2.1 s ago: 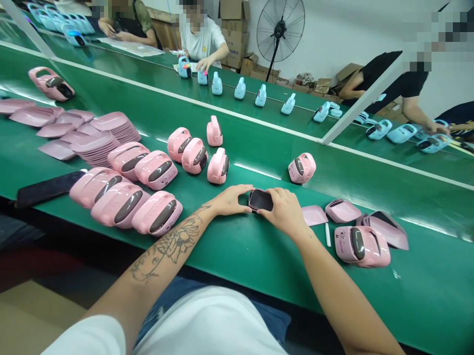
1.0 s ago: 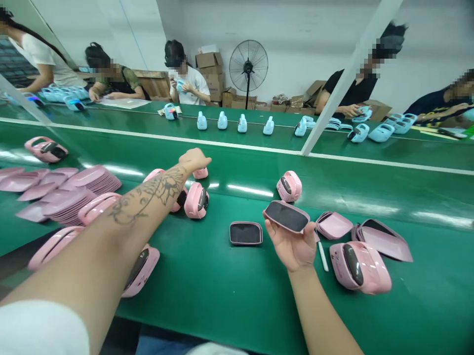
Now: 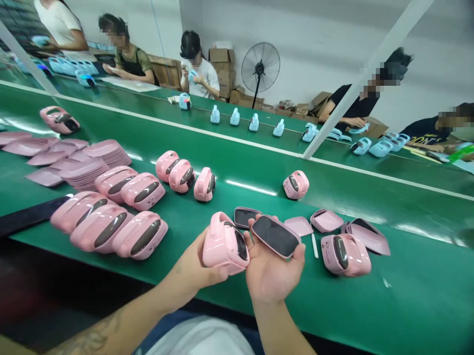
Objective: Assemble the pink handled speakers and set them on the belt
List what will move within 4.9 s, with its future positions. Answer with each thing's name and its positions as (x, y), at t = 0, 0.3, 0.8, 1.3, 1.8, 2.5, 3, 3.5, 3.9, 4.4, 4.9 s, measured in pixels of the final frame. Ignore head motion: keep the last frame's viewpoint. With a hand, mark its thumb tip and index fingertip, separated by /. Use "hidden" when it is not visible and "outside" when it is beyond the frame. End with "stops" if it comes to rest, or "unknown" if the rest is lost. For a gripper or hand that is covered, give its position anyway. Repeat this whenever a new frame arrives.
pink handled speaker: (224, 245) (210, 261) (215, 261) (216, 261) (218, 266) (215, 273) (219, 262) (221, 266) (218, 272) (228, 248) (230, 258)
pink speaker cover with black lining: (276, 236) (250, 255) (231, 263) (228, 268) (229, 272) (227, 280) (229, 269) (230, 273) (227, 280) (234, 263) (224, 278)
left hand: (228, 263)/(232, 222) (212, 237)/(225, 238) (222, 248)/(228, 242) (229, 265)/(227, 235) (229, 272)/(226, 236) (228, 283)/(224, 243) (233, 266)/(230, 242) (234, 269)/(232, 248) (235, 284)/(224, 243) (225, 276)/(217, 227) (223, 274)/(224, 239)
right hand: (302, 241)/(277, 219) (272, 265)/(253, 230) (217, 301)/(236, 236) (219, 306)/(236, 239) (222, 304)/(231, 244) (219, 308)/(227, 254) (219, 310)/(232, 242) (217, 319)/(232, 246) (214, 320)/(228, 261) (252, 250)/(239, 232) (237, 272)/(234, 250)

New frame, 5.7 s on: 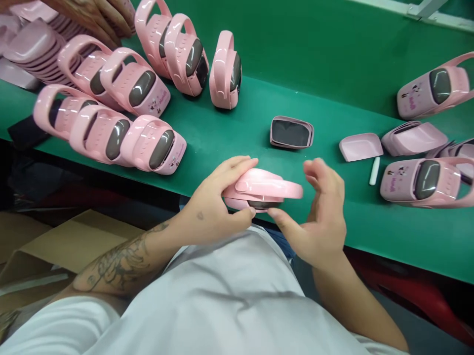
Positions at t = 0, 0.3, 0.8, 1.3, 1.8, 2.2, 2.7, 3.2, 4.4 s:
pink handled speaker: (259, 188) (259, 194) (262, 198) (263, 195) (267, 191) (269, 192) (271, 199) (268, 192) (274, 196)
pink speaker cover with black lining: (238, 204) (243, 206) (247, 209) (249, 207) (254, 201) (260, 206) (260, 213) (255, 203) (258, 202)
left hand: (252, 210)/(260, 162) (255, 213)/(259, 172) (254, 215)/(268, 179) (254, 212)/(271, 176) (264, 216)/(268, 162) (260, 206)/(266, 166) (265, 232)/(270, 169) (258, 214)/(267, 172) (269, 208)/(276, 172)
right hand: (270, 212)/(311, 161) (259, 215)/(267, 185) (258, 216)/(274, 199) (258, 214)/(278, 204) (263, 212)/(286, 199) (266, 217)/(289, 201) (266, 218)/(274, 179) (256, 207)/(267, 175) (264, 213)/(287, 184)

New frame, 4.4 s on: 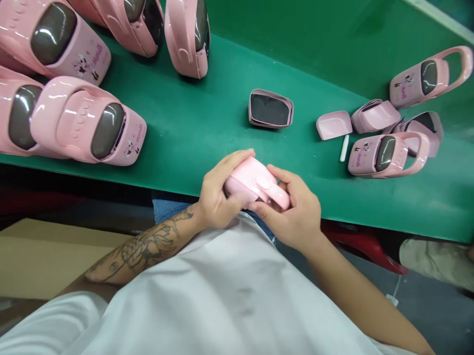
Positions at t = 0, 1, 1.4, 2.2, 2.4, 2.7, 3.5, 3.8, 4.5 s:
pink handled speaker: (256, 183) (260, 182) (264, 182) (272, 187) (273, 186) (275, 179) (274, 198) (272, 186) (263, 151)
pink speaker cover with black lining: (240, 191) (245, 196) (249, 193) (259, 201) (260, 198) (263, 192) (262, 209) (259, 197) (267, 173)
left hand: (252, 197)/(257, 156) (247, 202)/(256, 166) (264, 207)/(257, 164) (269, 209)/(267, 175) (269, 205)/(268, 173) (269, 201)/(275, 165) (276, 229)/(284, 178) (273, 209)/(271, 163) (242, 167)/(215, 108)
right hand: (247, 202)/(268, 168) (246, 203)/(266, 170) (259, 200)/(270, 168) (261, 207)/(280, 176) (264, 205)/(281, 175) (268, 197)/(282, 173) (269, 220)/(281, 180) (268, 201)/(277, 169) (258, 183)/(283, 129)

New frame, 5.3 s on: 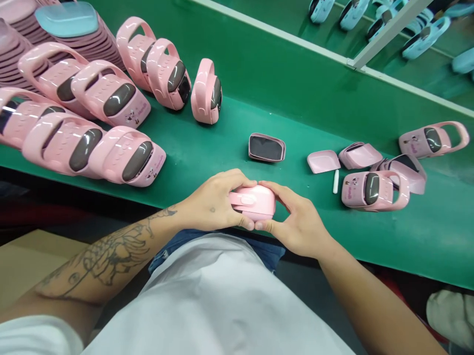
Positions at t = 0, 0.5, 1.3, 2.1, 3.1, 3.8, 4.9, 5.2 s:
pink handled speaker: (253, 202) (259, 199) (294, 197) hidden (316, 81) (342, 89) stops
pink handled speaker: (206, 92) (206, 92) (206, 92) (206, 92) (206, 92) (206, 92) (221, 163) (211, 183)
pink speaker cover with black lining: (257, 216) (266, 213) (285, 212) (222, 186) (300, 93) (327, 99) stops
pink speaker cover with black lining: (267, 148) (267, 148) (267, 148) (267, 148) (267, 148) (280, 128) (288, 163) (259, 187)
left hand: (255, 228)/(255, 189) (249, 221)/(257, 174) (272, 167)/(281, 180) unknown
right hand: (252, 222)/(258, 184) (268, 213)/(269, 175) (323, 196)/(298, 181) (344, 136)/(262, 107) (310, 81)/(330, 78) (317, 110)/(262, 117) (340, 164)/(287, 132) (266, 222)/(265, 157)

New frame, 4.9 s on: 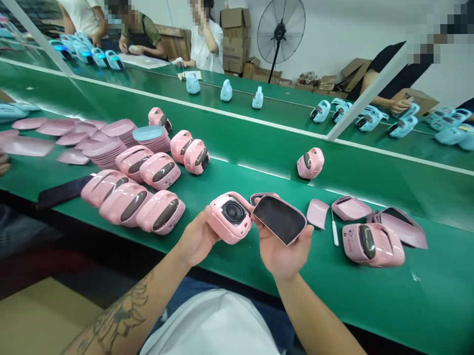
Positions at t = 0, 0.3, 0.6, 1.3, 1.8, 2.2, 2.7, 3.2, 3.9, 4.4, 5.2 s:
pink handled speaker: (230, 217) (221, 233) (223, 241) (221, 247) (220, 251) (224, 245) (224, 246) (226, 250) (224, 254) (227, 246) (222, 226)
pink speaker cover with black lining: (278, 218) (259, 237) (240, 245) (239, 255) (240, 261) (243, 251) (244, 249) (243, 257) (240, 267) (241, 255) (234, 231)
left hand: (215, 204)/(233, 204) (225, 227)/(234, 218) (231, 240)/(234, 224) (234, 255)/(232, 224) (235, 266)/(230, 225) (240, 253)/(235, 224) (240, 252)/(235, 227) (244, 257)/(241, 232) (242, 258)/(233, 230) (244, 236)/(237, 226) (214, 234)/(223, 211)
right hand: (313, 221)/(274, 197) (260, 267)/(261, 213) (226, 280)/(245, 220) (223, 290)/(242, 230) (222, 297)/(241, 235) (224, 295)/(243, 227) (223, 297)/(243, 225) (226, 299)/(242, 232) (224, 299)/(238, 243) (225, 285)/(242, 229) (260, 245)/(238, 229)

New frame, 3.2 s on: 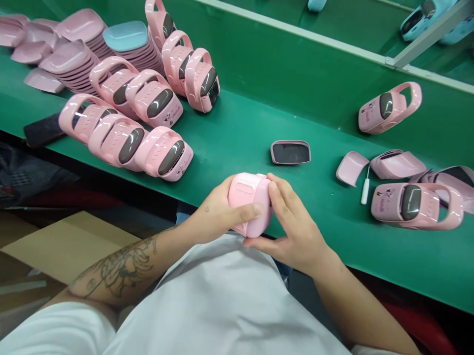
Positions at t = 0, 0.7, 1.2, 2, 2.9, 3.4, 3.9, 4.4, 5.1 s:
pink handled speaker: (247, 202) (244, 206) (246, 197) (241, 174) (265, 186) (254, 196) (256, 205) (258, 206) (254, 207)
pink speaker cover with black lining: (260, 209) (257, 219) (257, 208) (249, 182) (256, 208) (237, 208) (241, 214) stops
left hand: (269, 212)/(261, 183) (266, 212)/(250, 180) (268, 187)/(254, 176) (231, 182)/(238, 157) (250, 201)/(254, 163) (253, 215)/(255, 177) (253, 220)/(260, 185) (252, 222)/(262, 189) (254, 224)/(257, 189)
right hand: (242, 248)/(270, 182) (241, 248)/(265, 195) (240, 234)/(267, 179) (286, 199)/(257, 179) (285, 205)/(271, 173) (260, 220)/(269, 178) (248, 225)/(261, 194) (248, 228)/(264, 198) (248, 226)/(260, 199)

